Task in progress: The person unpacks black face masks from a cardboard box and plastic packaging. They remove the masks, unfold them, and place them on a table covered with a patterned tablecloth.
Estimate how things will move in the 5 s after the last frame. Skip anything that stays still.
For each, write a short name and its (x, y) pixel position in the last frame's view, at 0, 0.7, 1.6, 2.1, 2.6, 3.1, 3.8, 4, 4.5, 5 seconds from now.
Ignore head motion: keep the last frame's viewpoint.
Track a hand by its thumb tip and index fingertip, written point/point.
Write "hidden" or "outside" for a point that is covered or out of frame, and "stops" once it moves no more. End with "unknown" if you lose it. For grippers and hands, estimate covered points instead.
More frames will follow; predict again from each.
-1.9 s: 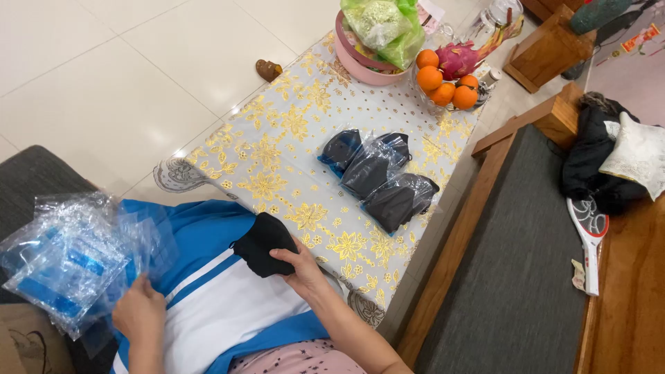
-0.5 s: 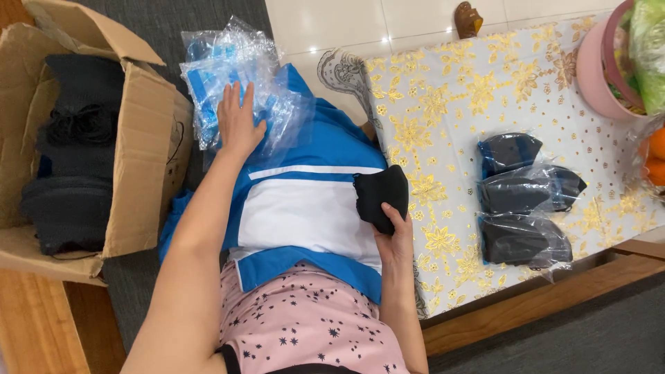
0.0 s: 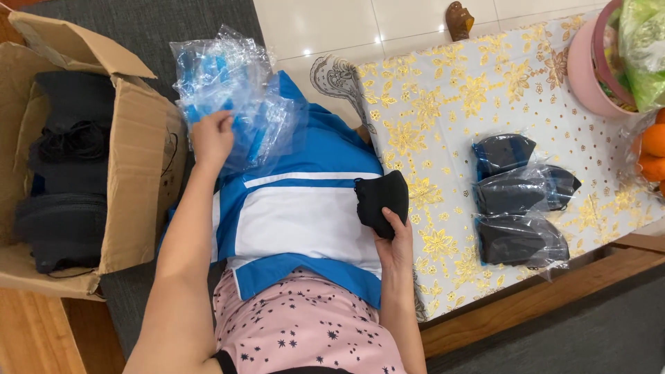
black folded face masks: (381, 203) (357, 186) (316, 190) (310, 180) (306, 192) (369, 177) (466, 200) (487, 226) (491, 248) (491, 248)
clear plastic bag with blue print: (226, 112) (281, 168) (283, 161) (298, 173) (306, 192) (368, 176) (469, 202) (491, 228) (498, 248) (498, 248)
left hand: (229, 118)/(232, 115) (301, 202)/(293, 201) (296, 182)/(293, 182) (318, 205)/(314, 204) (300, 190)/(300, 173) (329, 182)/(332, 143) (324, 179)/(330, 160) (324, 178)/(331, 160) (300, 187)/(308, 164) outside
right hand: (381, 205)/(391, 202) (353, 190)/(370, 180) (313, 198)/(321, 178) (305, 188)/(311, 170) (327, 185)/(341, 166) (377, 194)/(413, 171) (467, 216)/(488, 212) (491, 242)/(513, 244) (503, 264)/(550, 284) (429, 228)/(451, 219)

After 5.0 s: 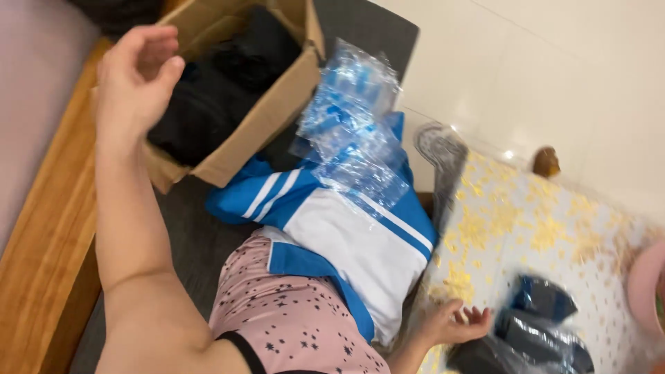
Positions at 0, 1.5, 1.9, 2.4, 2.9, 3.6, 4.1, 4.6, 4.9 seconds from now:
stack of black face masks: (187, 123) (467, 201) (497, 251) (482, 250) (425, 221) (402, 218) (397, 216) stops
left hand: (175, 60)/(175, 34) (463, 207)/(483, 187) (494, 261)/(533, 260) (471, 250)/(517, 236) (430, 239)/(427, 220) (408, 239)/(402, 223) (403, 235)/(400, 216) (405, 233)/(401, 217) (407, 231)/(401, 216)
right hand: (463, 305)/(489, 311) (455, 247)/(524, 246) (485, 262)/(516, 263) (476, 259)/(489, 261) (433, 240)/(450, 239) (414, 246)/(443, 244) (407, 243)/(428, 241) (407, 240)/(431, 238) (411, 237)/(432, 234)

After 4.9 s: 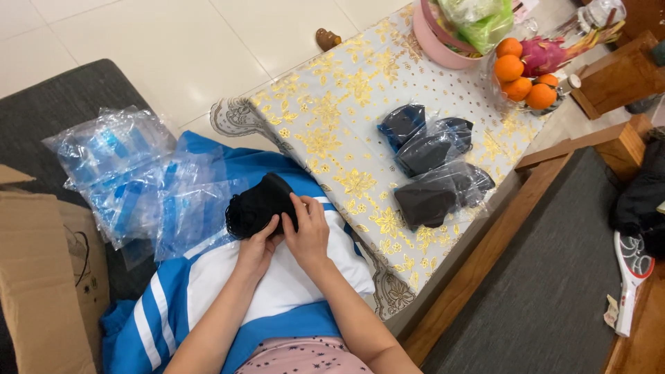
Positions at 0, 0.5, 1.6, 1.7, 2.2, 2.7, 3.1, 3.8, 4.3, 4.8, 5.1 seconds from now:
black face mask: hidden hidden (297, 193) (318, 170) (327, 169) (329, 165) (330, 169) (330, 169) (330, 169) hidden hidden
right hand: (285, 212)/(292, 194) (286, 214)/(293, 195) (316, 200)/(319, 197) (333, 182)/(336, 183) (341, 181)/(350, 171) (337, 182)/(337, 175) (310, 197)/(307, 190) (288, 188)/(288, 183) (302, 210)/(301, 203) (341, 188)/(341, 185) (344, 185)/(347, 180)

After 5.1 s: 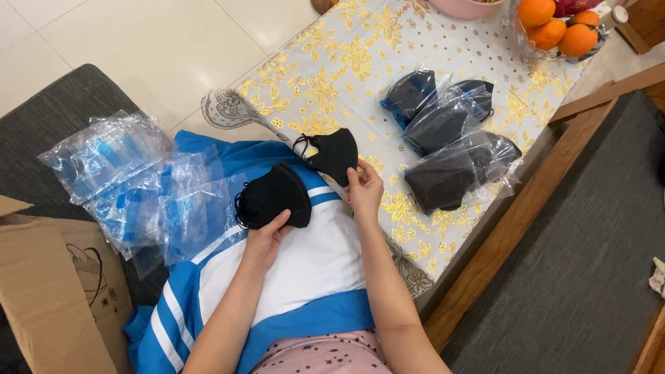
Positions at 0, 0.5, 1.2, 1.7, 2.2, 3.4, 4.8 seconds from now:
right hand: (350, 169)/(353, 163) (347, 169)/(356, 156) (294, 203)/(301, 175) (281, 188)/(274, 169) (288, 199)/(288, 189) (346, 170)/(353, 160) (288, 197)/(294, 169)

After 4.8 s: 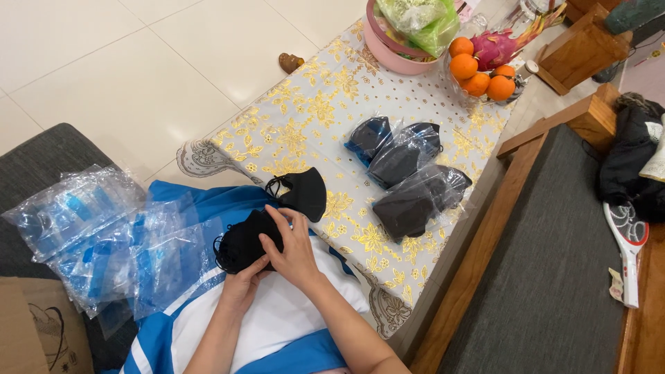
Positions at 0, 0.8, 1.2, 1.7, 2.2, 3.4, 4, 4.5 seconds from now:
black face mask: hidden hidden (267, 230) (301, 194) stops
right hand: (263, 234)/(267, 207) (264, 247)/(262, 235) (285, 229)/(286, 221) (318, 205)/(323, 197) (314, 207)/(320, 195) (264, 234)/(264, 207) (255, 225)/(260, 223) (265, 248)/(261, 241)

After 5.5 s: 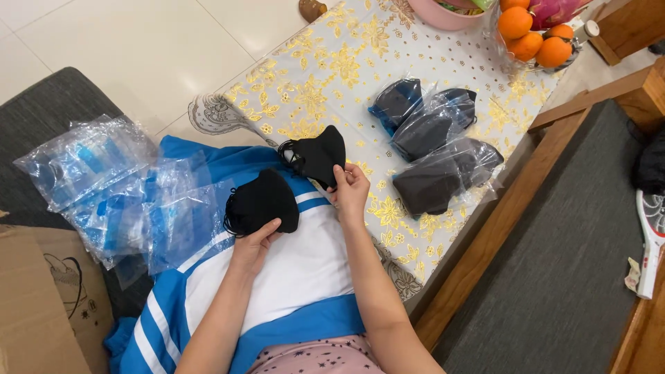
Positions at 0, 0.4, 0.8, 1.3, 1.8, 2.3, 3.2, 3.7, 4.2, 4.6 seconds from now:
black face mask: hidden hidden hidden hidden hidden hidden (268, 200) (319, 157) stops
right hand: (337, 168)/(336, 168) (332, 170)/(340, 164) (329, 168)/(338, 155) (281, 207)/(289, 184) (276, 195)/(280, 168) (276, 189)/(268, 177) (291, 204)/(292, 203) (334, 171)/(334, 171) (329, 173)/(341, 161) (329, 172)/(337, 158)

